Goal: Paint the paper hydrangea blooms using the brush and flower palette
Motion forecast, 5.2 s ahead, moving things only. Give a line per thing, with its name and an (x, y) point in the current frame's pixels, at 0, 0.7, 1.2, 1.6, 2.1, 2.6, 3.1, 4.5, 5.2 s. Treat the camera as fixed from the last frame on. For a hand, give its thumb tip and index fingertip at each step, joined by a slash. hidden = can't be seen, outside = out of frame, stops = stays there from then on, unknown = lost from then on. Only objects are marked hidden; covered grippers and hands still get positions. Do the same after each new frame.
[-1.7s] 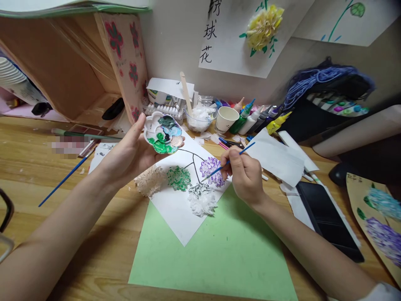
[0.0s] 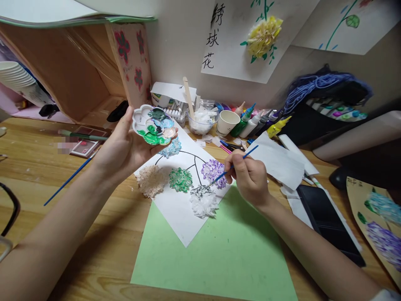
white flower-shaped paint palette: (154, 125) (160, 130) (190, 160) (186, 155) (179, 148) stops
thin blue paintbrush: (232, 167) (241, 164) (260, 167) (310, 175) (235, 170) (233, 176) (249, 172) (230, 187) (220, 190)
left hand: (135, 104)/(158, 106) (142, 109)/(166, 109) (178, 140)/(201, 144) (175, 134)/(198, 139) (167, 128)/(193, 134) (168, 126)/(193, 134) (168, 128)/(191, 131) (166, 127)/(192, 137) (167, 127)/(193, 139)
right hand: (234, 155)/(227, 176) (245, 154)/(232, 170) (271, 169)/(243, 169) (328, 171)/(273, 177) (237, 157)/(229, 180) (231, 165)/(226, 187) (257, 159)/(237, 178) (226, 182)/(217, 197) (218, 187)/(213, 198)

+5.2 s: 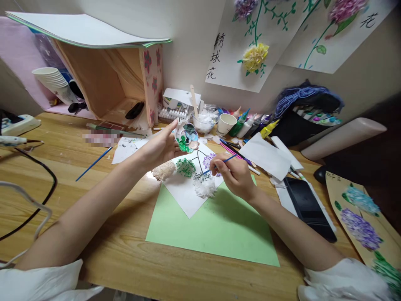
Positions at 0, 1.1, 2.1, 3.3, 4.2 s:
white flower-shaped paint palette: (186, 138) (185, 137) (192, 147) (183, 137) (183, 136)
thin blue paintbrush: (218, 166) (214, 170) (250, 152) (216, 170) (210, 176)
left hand: (180, 120)/(198, 132) (178, 117)/(198, 130) (187, 130)/(203, 143) (176, 118)/(195, 129) (175, 117)/(195, 129)
right hand: (216, 161)/(212, 173) (210, 169)/(208, 178) (254, 150)/(233, 153) (216, 166)/(213, 179) (208, 174)/(207, 183)

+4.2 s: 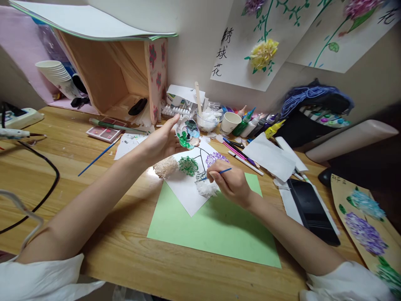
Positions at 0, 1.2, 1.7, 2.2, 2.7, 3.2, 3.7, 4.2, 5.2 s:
white flower-shaped paint palette: (187, 134) (187, 133) (187, 132) (187, 133) (193, 149) (193, 148) (190, 144) (188, 140) (188, 140)
thin blue paintbrush: (214, 175) (214, 177) (214, 176) (214, 175) (259, 156) (245, 155) (265, 165) (220, 177) (217, 178)
left hand: (180, 114)/(200, 126) (179, 112)/(200, 125) (180, 112)/(200, 125) (180, 113)/(200, 126) (193, 130)/(205, 145) (192, 130)/(205, 145) (190, 125)/(202, 141) (190, 121)/(201, 136) (189, 121)/(200, 130)
right hand: (213, 173)/(210, 182) (211, 175)/(208, 183) (212, 174)/(210, 184) (213, 173)/(210, 183) (270, 157)/(246, 155) (253, 155)/(234, 157) (275, 163)/(250, 167) (218, 174)/(215, 187) (215, 175)/(211, 185)

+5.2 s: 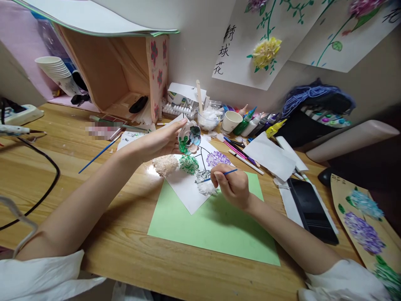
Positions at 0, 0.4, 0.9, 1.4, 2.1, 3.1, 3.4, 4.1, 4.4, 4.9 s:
white flower-shaped paint palette: (189, 138) (189, 137) (189, 138) (191, 145) (194, 151) (191, 145) (191, 146) (191, 145) (191, 145) (192, 148)
thin blue paintbrush: (217, 176) (220, 174) (219, 174) (271, 168) (267, 159) (230, 166) (231, 167) (234, 165) (232, 166) (257, 155)
left hand: (190, 119)/(201, 129) (191, 119)/(202, 127) (191, 118)/(201, 129) (196, 127)/(205, 142) (197, 132)/(206, 147) (196, 128)/(204, 139) (195, 127)/(204, 138) (195, 127)/(204, 139) (195, 127)/(205, 137) (196, 130)/(205, 142)
right hand: (216, 173)/(212, 184) (219, 170)/(214, 182) (218, 170)/(215, 182) (284, 172)/(255, 167) (283, 160)/(254, 158) (231, 160)/(224, 175) (232, 161)/(223, 176) (234, 158)/(224, 174) (232, 161)/(223, 175) (269, 155)/(247, 155)

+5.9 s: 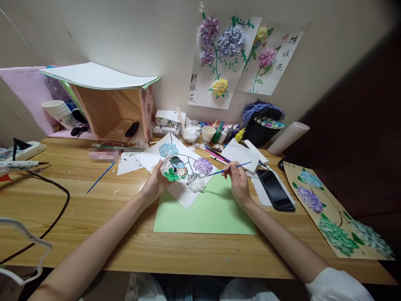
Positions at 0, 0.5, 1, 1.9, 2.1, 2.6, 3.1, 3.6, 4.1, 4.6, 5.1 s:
white flower-shaped paint palette: (174, 169) (177, 172) (179, 174) (180, 175) (180, 175) (183, 179) (178, 175) (177, 172) (177, 172) (177, 172) (179, 175)
thin blue paintbrush: (228, 170) (215, 166) (212, 167) (215, 168) (218, 165) (215, 168) (224, 167) (214, 170) stops
left hand: (165, 159)/(177, 155) (170, 163)/(182, 161) (170, 165)/(183, 164) (170, 164)/(183, 163) (171, 165)/(184, 164) (175, 168)/(189, 167) (169, 164)/(183, 163) (166, 162)/(180, 160) (166, 161)/(180, 160) (166, 162)/(180, 161) (170, 164)/(185, 164)
right hand: (233, 165)/(226, 170) (214, 163)/(210, 170) (212, 166)/(208, 172) (214, 165)/(210, 172) (217, 164)/(212, 171) (217, 167)/(209, 168) (228, 164)/(219, 168) (213, 167)/(209, 174) (213, 167)/(209, 174) (212, 166)/(209, 173) (214, 171)/(206, 169)

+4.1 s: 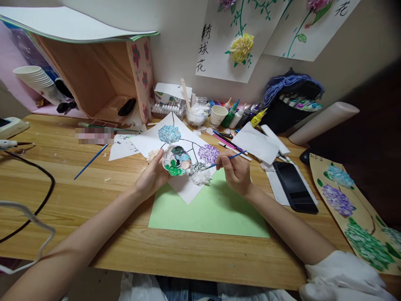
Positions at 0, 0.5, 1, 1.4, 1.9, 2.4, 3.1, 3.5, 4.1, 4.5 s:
left hand: (164, 147)/(182, 147) (164, 148)/(182, 147) (169, 151)/(187, 151) stops
right hand: (224, 158)/(218, 166) (223, 157)/(218, 165) (225, 163)/(215, 161) (230, 164)/(218, 164) (226, 157)/(219, 167) (224, 158)/(217, 169) (226, 157)/(217, 167) (224, 158)/(217, 168) (229, 155)/(219, 160) (225, 164)/(212, 163)

